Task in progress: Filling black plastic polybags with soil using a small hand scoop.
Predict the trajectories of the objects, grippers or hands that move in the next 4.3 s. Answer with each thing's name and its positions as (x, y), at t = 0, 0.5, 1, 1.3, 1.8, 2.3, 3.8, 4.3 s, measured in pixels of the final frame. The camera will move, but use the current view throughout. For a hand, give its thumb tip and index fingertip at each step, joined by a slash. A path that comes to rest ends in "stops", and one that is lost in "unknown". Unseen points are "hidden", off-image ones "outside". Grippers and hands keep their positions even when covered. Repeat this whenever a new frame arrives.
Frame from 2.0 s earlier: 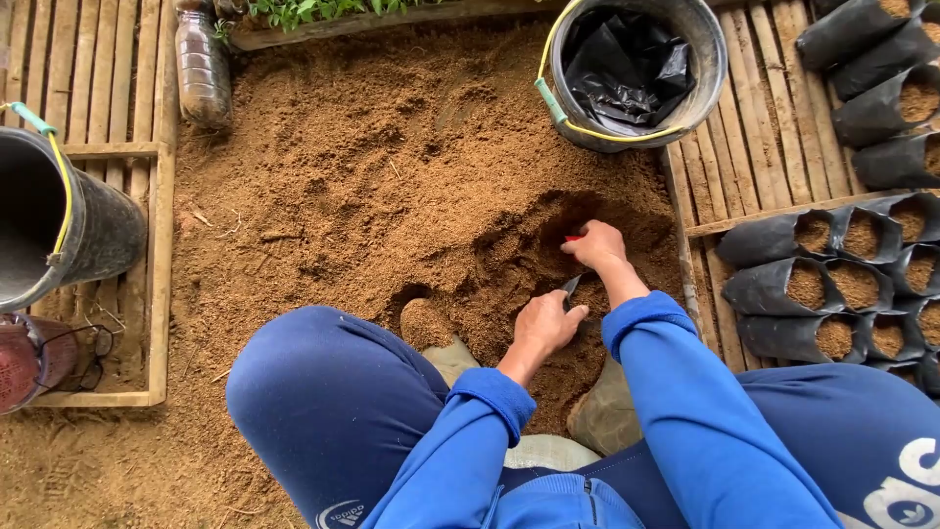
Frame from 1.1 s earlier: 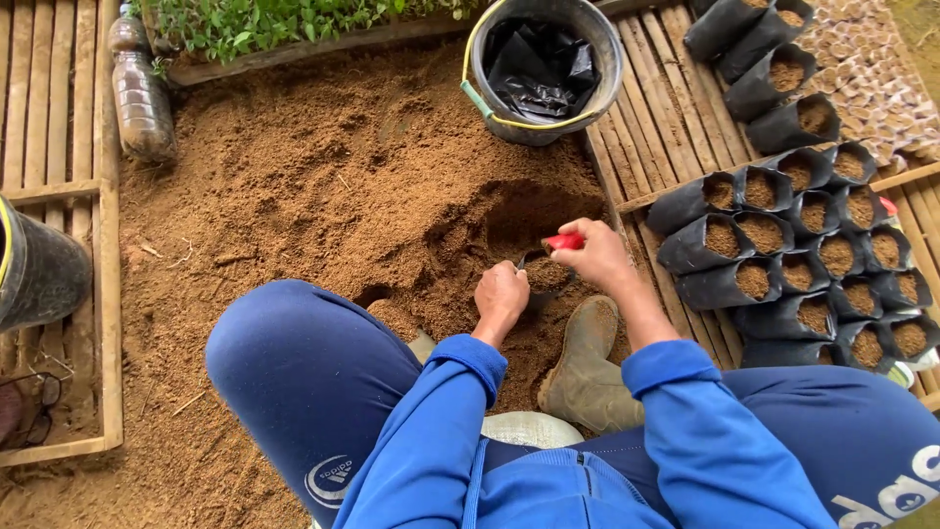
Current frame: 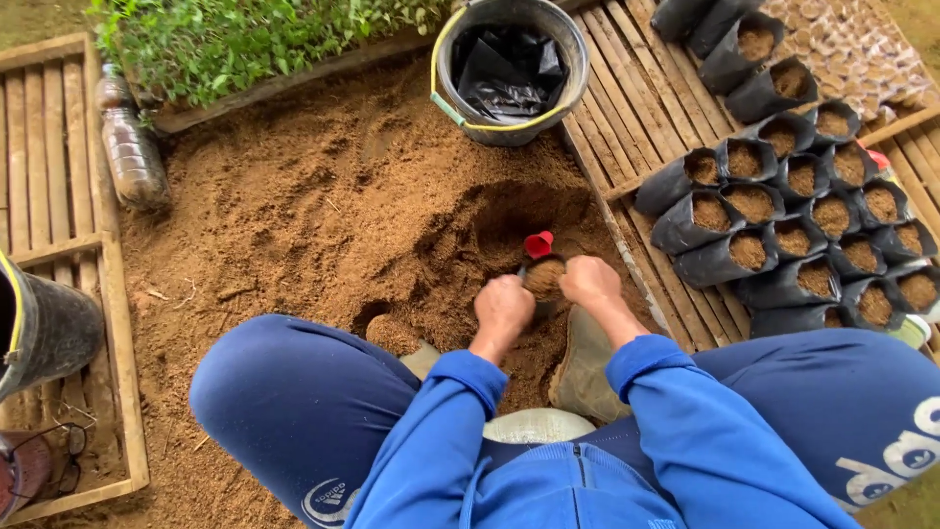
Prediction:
black plastic polybag: (545, 284) (550, 292) (552, 290) (557, 288) (552, 284) (549, 279) (717, 340) (757, 305)
left hand: (518, 293)/(520, 300) (530, 311)/(529, 315) (534, 275)/(518, 283) (540, 280)/(526, 293) (527, 280)/(518, 295) (527, 277)/(514, 287) (705, 322)/(686, 324) (722, 302)/(706, 306)
right hand: (565, 279)/(574, 284) (581, 281)/(587, 289) (579, 282)/(588, 293) (582, 280)/(588, 289) (578, 275)/(581, 279) (566, 275)/(579, 286) (743, 350)/(730, 377) (781, 340)/(771, 333)

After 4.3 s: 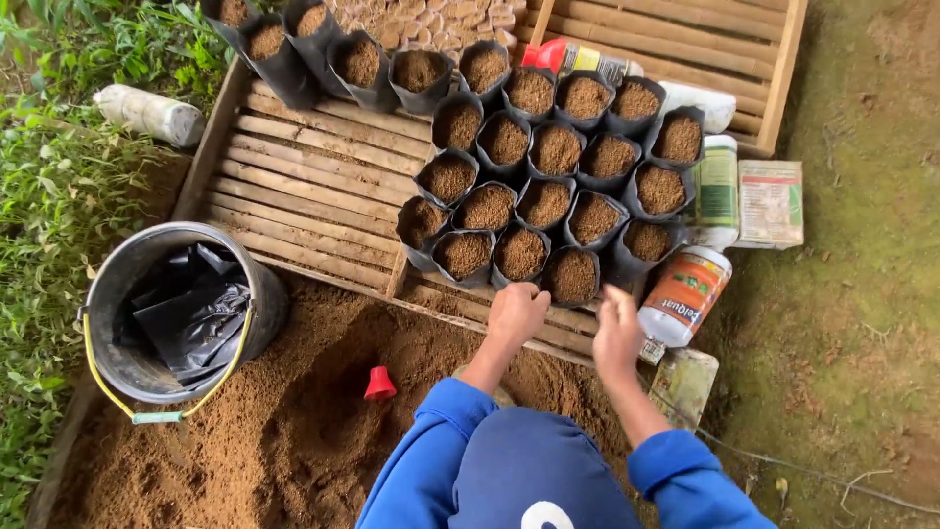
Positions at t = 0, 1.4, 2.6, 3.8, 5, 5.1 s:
black plastic polybag: hidden hidden hidden (185, 319) (147, 331) (144, 347)
left hand: (546, 299)/(538, 314) (472, 403)/(509, 398) outside (289, 503)/(264, 507) (261, 512)/(239, 517) (231, 525)/outside
right hand: (609, 302)/(603, 292) (551, 323)/(606, 304) (348, 470)/(342, 419) (210, 352)/(221, 353) (190, 322)/(170, 303) (186, 339)/(171, 326)

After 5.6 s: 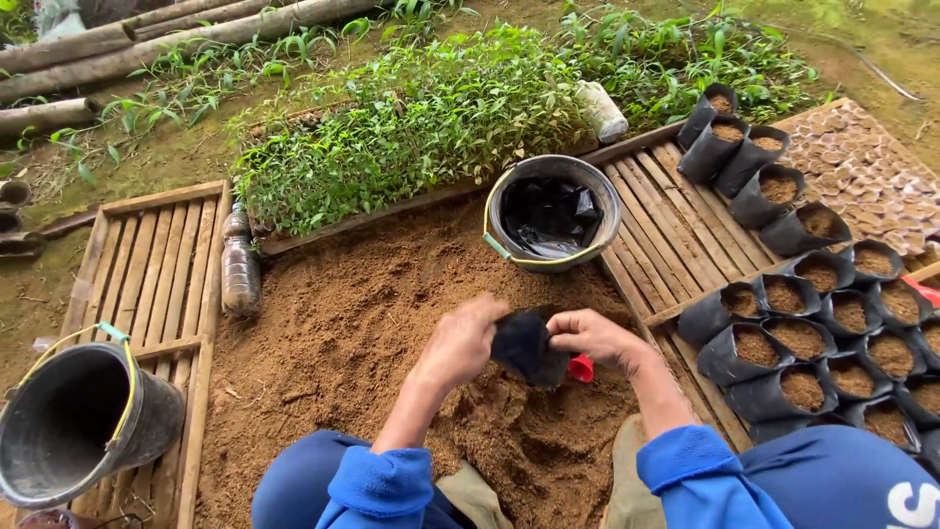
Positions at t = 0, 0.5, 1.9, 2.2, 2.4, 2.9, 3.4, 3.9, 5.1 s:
black plastic polybag: (527, 348) (537, 401) (539, 415) (542, 403) (545, 405) (555, 412) (564, 418) (560, 418) (558, 394)
left hand: (490, 326)/(510, 306) (510, 390)/(513, 383) (521, 404)/(525, 397) (513, 403)/(516, 396) (512, 403)/(515, 402) (519, 407)/(534, 399) (534, 416)/(550, 422) (531, 427)/(547, 414) (529, 406)/(542, 386)
right hand: (550, 347)/(539, 347) (550, 369)/(541, 366) (517, 384)/(535, 368) (573, 391)/(564, 376) (566, 403)/(559, 379) (572, 406)/(559, 384) (589, 410)/(571, 396) (580, 417)/(567, 397) (559, 375)/(575, 358)

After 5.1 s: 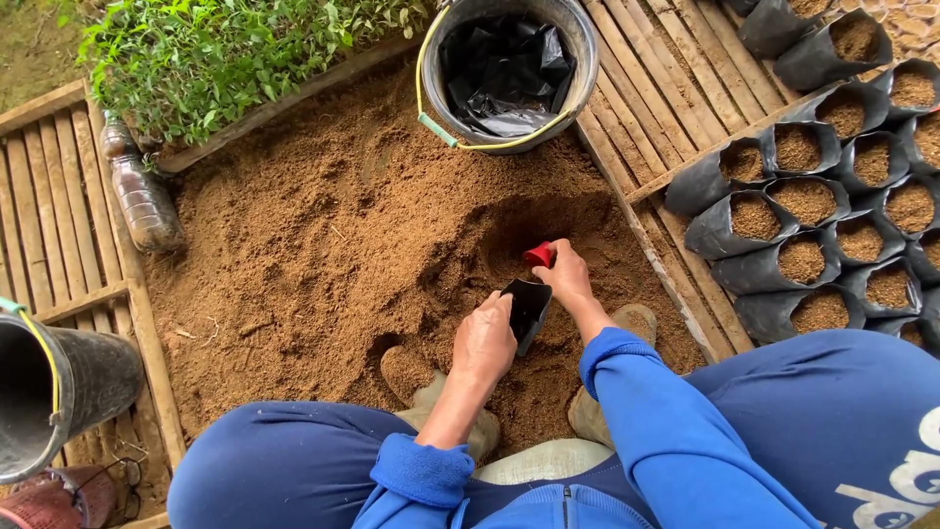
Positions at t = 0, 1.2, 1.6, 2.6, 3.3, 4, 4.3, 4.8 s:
small red scoop: (539, 256) (506, 259) (509, 260) (530, 247) (551, 258) (548, 256) (576, 260) (551, 244)
black plastic polybag: (526, 310) (504, 290) (503, 287) (505, 285) (534, 297) (529, 295) (524, 294) (519, 303)
left hand: (494, 326)/(508, 300) (483, 303)/(488, 273) (481, 299)/(483, 267) (473, 305)/(486, 272) (507, 311)/(516, 292) (503, 310)/(499, 277) stops
right hand: (533, 271)/(550, 250) (501, 266)/(510, 257) (501, 267)/(511, 258) (531, 253)/(537, 238) (562, 255)/(565, 240) (534, 266)/(553, 232) (570, 253)/(588, 246) (538, 252)/(562, 235)

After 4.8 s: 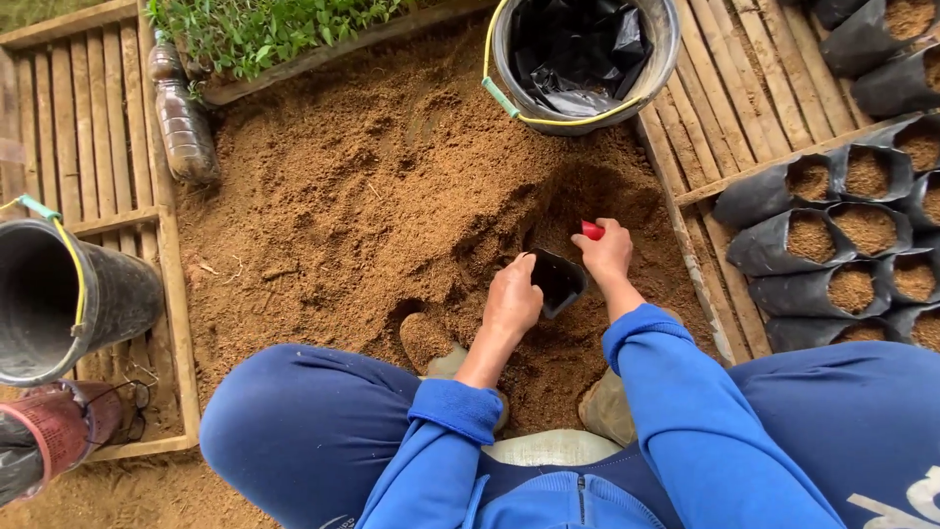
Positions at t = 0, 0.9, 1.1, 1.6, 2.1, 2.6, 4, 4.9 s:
small red scoop: (590, 231) (621, 223) (609, 235) (585, 250) (613, 284) (587, 247) (628, 264) (584, 261)
black plastic polybag: (555, 282) (570, 278) (569, 275) (561, 283) (550, 260) (535, 255) (555, 289) (564, 284)
left hand: (535, 290)/(532, 258) (547, 292)/(546, 254) (543, 290)/(545, 252) (533, 293)/(536, 258) (526, 281)/(516, 246) (513, 275)/(502, 243) (538, 301)/(541, 266) (547, 295)/(551, 254)
right hand: (574, 238)/(600, 224) (626, 224)/(635, 209) (594, 249)/(614, 215) (568, 269)/(589, 231) (597, 285)/(621, 273) (575, 258)/(597, 238) (629, 263)/(644, 257) (575, 278)/(587, 247)

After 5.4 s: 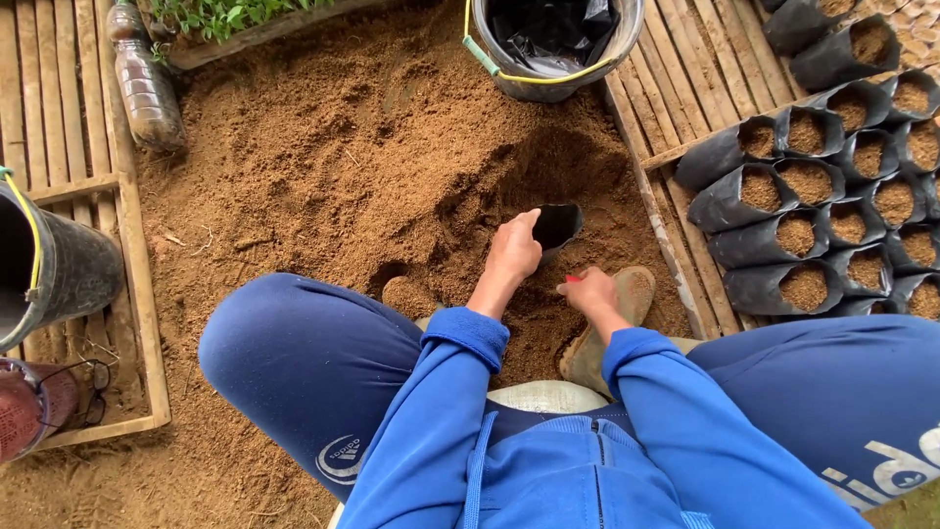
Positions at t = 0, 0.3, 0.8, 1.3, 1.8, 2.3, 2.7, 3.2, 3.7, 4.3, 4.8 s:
small red scoop: (571, 279) (541, 278) (518, 298) (549, 256) (555, 221) (609, 240) (563, 283) (512, 297) (501, 294) (569, 218) (555, 223)
black plastic polybag: (555, 228) (558, 228) (558, 230) (556, 226) (537, 243) (548, 234) (552, 232) (550, 231) (548, 233) (543, 239) (540, 246)
left hand: (531, 243)/(534, 210) (537, 242)/(538, 214) (534, 229)/(539, 216) (526, 215)/(526, 199) (521, 215)/(514, 206) (539, 229)/(522, 219) (537, 237)/(522, 228) (534, 237)/(524, 228) (528, 221)/(518, 212) (538, 232)/(524, 220) (529, 224)/(522, 233)
right hand: (559, 290)/(579, 280) (524, 288)/(557, 281) (504, 281)/(513, 277) (555, 259)/(555, 246) (549, 239)/(559, 205) (597, 242)/(618, 232) (551, 294)/(572, 281) (501, 285)/(516, 285) (495, 282)/(502, 275) (577, 214)/(580, 206) (548, 237)/(561, 209)

